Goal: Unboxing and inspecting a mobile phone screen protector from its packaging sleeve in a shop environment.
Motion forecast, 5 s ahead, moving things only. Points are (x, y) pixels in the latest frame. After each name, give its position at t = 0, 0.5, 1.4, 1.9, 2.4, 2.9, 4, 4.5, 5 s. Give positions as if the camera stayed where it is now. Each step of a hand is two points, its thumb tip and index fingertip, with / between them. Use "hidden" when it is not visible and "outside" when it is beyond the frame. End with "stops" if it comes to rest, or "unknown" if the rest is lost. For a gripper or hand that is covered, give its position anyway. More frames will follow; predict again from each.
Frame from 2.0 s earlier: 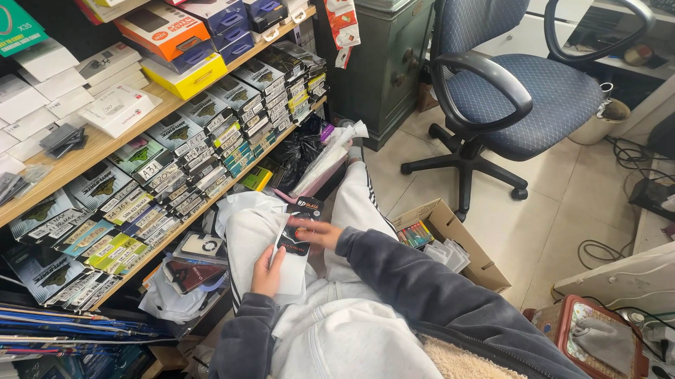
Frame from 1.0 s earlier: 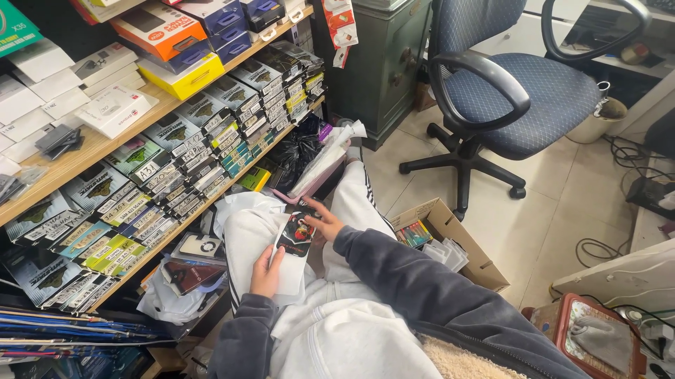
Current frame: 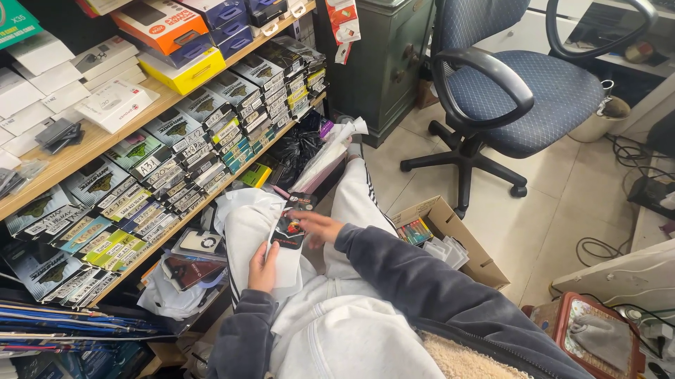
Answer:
right hand: (301, 224)/(292, 214) (296, 234)/(287, 237) (304, 214)/(297, 203) (293, 242)/(280, 239) (299, 225)/(290, 215) (309, 209)/(310, 192) (298, 232)/(287, 229) (296, 242)/(284, 237) (302, 219)/(294, 216)

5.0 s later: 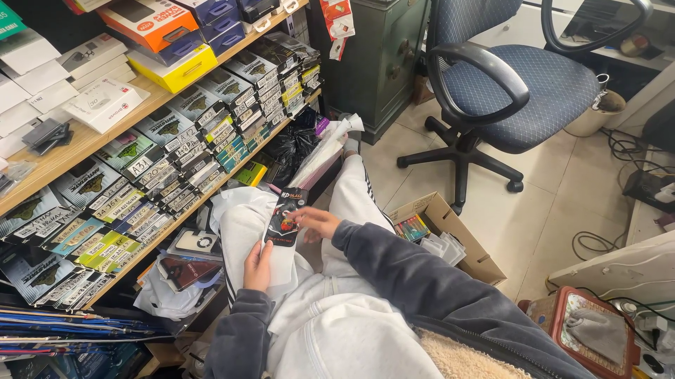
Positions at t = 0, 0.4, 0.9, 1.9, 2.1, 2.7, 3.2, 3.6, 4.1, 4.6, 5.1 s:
black printed glass screen protector: (286, 217) (295, 223) stops
right hand: (299, 219)/(290, 216) (301, 218)/(297, 200) (301, 218)/(296, 203) (293, 241)/(281, 229) (294, 230)/(284, 221) (296, 227)/(286, 218) (293, 244)/(279, 238) (305, 214)/(301, 197) (305, 213)/(302, 196) (296, 226)/(286, 217) (291, 239)/(279, 231)

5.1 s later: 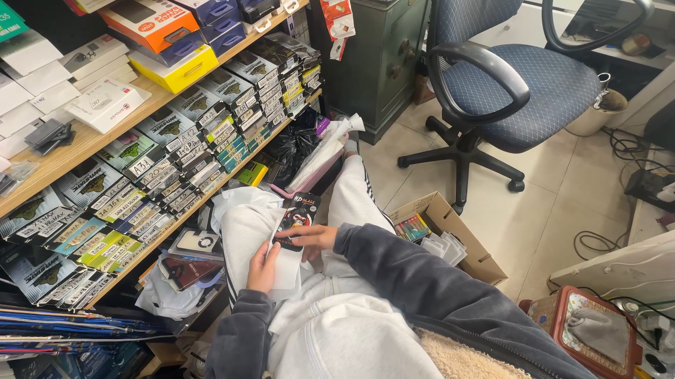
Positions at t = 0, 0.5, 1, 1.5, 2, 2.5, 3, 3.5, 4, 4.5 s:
right hand: (292, 239)/(279, 230) (294, 239)/(280, 226) (294, 240)/(280, 229) (295, 232)/(283, 218) (292, 242)/(278, 234) (294, 237)/(282, 232) (300, 219)/(293, 218) (295, 246)/(283, 247) (304, 212)/(300, 199) (295, 245)/(281, 237)

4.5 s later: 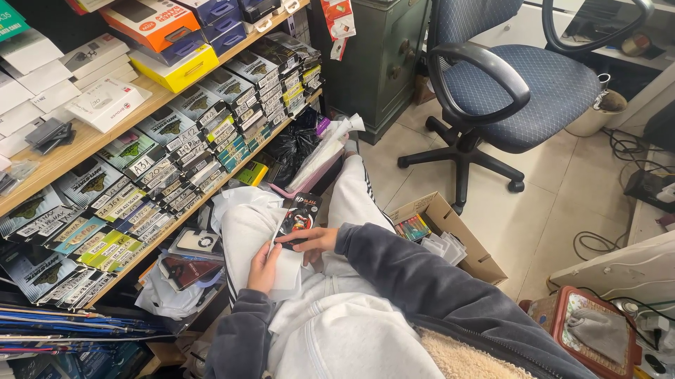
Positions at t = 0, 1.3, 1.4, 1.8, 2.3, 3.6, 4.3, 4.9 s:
right hand: (295, 246)/(281, 237) (296, 235)/(285, 226) (294, 241)/(282, 239) (308, 210)/(309, 193) (296, 231)/(285, 230) (308, 207)/(308, 191) stops

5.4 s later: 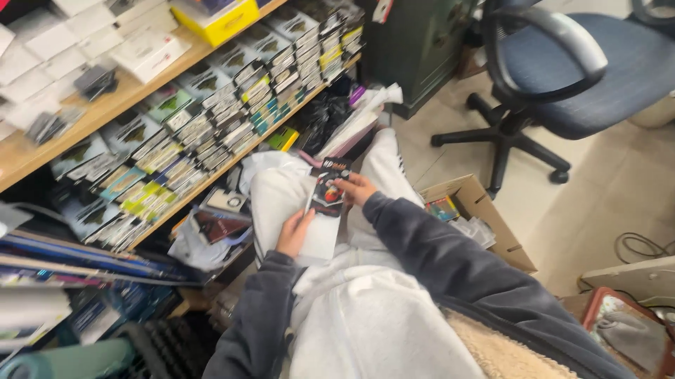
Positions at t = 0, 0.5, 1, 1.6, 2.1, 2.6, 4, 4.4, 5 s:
black printed glass screen protector: (330, 188) (348, 173) (339, 172) (333, 178) (332, 178) (331, 177) hidden hidden hidden
left hand: (317, 212)/(311, 211) (316, 208)/(317, 209) (316, 207)/(317, 210) (314, 208)/(316, 209) (315, 208)/(319, 211) (315, 211)/(318, 214) (305, 216)/(314, 212) (304, 219)/(313, 214) (309, 228)/(319, 217)
right hand: (333, 181)/(335, 183) (352, 164)/(356, 166) (347, 168)/(347, 171) (338, 179)/(339, 183) (338, 183)/(337, 183) (337, 185)/(340, 163) (484, 232)/(484, 235) (467, 248)/(468, 247) (366, 165)/(362, 161)

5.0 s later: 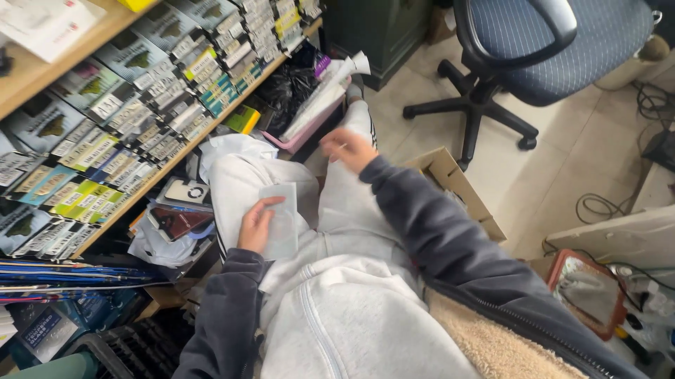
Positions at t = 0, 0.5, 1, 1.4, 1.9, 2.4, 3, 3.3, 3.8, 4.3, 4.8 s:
black printed glass screen protector: hidden hidden hidden hidden hidden hidden hidden hidden (303, 164) (316, 153) (301, 172)
white translucent packaging sleeve: (280, 221) (285, 218) (283, 207) (285, 211) (286, 213) (290, 213) (290, 217) (291, 213) (287, 211) (286, 212) (282, 224)
left hand: (271, 215)/(282, 203) (283, 211)/(280, 197) (283, 204)/(274, 200) (286, 209)/(273, 202) (282, 206)/(271, 201) (284, 209)/(283, 211) (285, 210)/(282, 210) (287, 207)/(278, 204) (281, 203)/(270, 200) (277, 203)/(275, 205) (273, 204)/(281, 206)
right hand: (329, 145)/(324, 140) (298, 187)/(292, 178) (302, 166)/(291, 167) (299, 169)/(298, 174) (297, 178)/(297, 175) (300, 168)/(299, 174) (296, 181)/(298, 184) (296, 172)/(301, 179) (303, 161)/(306, 170) (317, 146)/(319, 157) (305, 159)/(309, 168)

